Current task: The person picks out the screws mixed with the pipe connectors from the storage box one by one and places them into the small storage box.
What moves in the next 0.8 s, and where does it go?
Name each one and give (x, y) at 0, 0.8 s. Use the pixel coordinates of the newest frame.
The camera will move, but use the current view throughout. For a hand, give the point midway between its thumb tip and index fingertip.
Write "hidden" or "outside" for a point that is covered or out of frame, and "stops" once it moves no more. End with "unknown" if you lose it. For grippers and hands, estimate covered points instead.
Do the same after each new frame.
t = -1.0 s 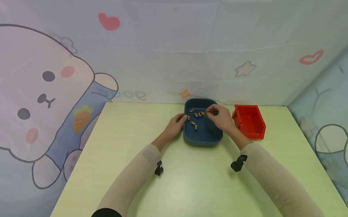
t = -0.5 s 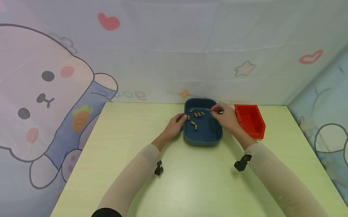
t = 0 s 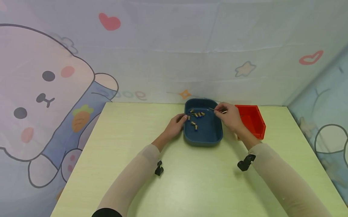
thin metal screw: (212, 109) (223, 108)
right hand: (211, 111) (222, 110)

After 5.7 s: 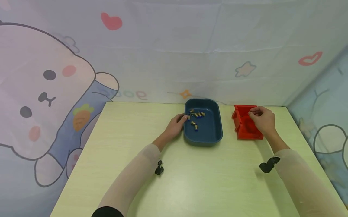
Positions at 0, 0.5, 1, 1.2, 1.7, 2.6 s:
right hand: (244, 112) (244, 112) (244, 112) (244, 111) (236, 109) (222, 108)

